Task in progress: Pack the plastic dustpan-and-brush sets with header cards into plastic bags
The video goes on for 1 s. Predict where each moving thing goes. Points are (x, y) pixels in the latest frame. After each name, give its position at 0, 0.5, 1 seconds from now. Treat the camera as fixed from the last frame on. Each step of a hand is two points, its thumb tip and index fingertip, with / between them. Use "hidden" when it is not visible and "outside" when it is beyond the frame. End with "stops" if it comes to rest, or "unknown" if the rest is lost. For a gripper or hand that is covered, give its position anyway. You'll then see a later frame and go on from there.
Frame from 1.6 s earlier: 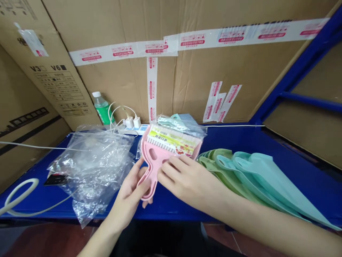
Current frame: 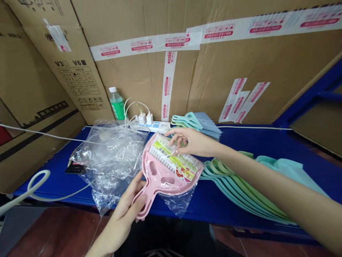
pink dustpan and brush set: (166, 171) (157, 174) hidden
yellow-green header card: (174, 156) (172, 134) (169, 144)
left hand: (142, 193)/(141, 171) (133, 199)/(130, 178) unknown
right hand: (172, 155)/(162, 139) (167, 132)/(162, 130) (157, 134)/(153, 135)

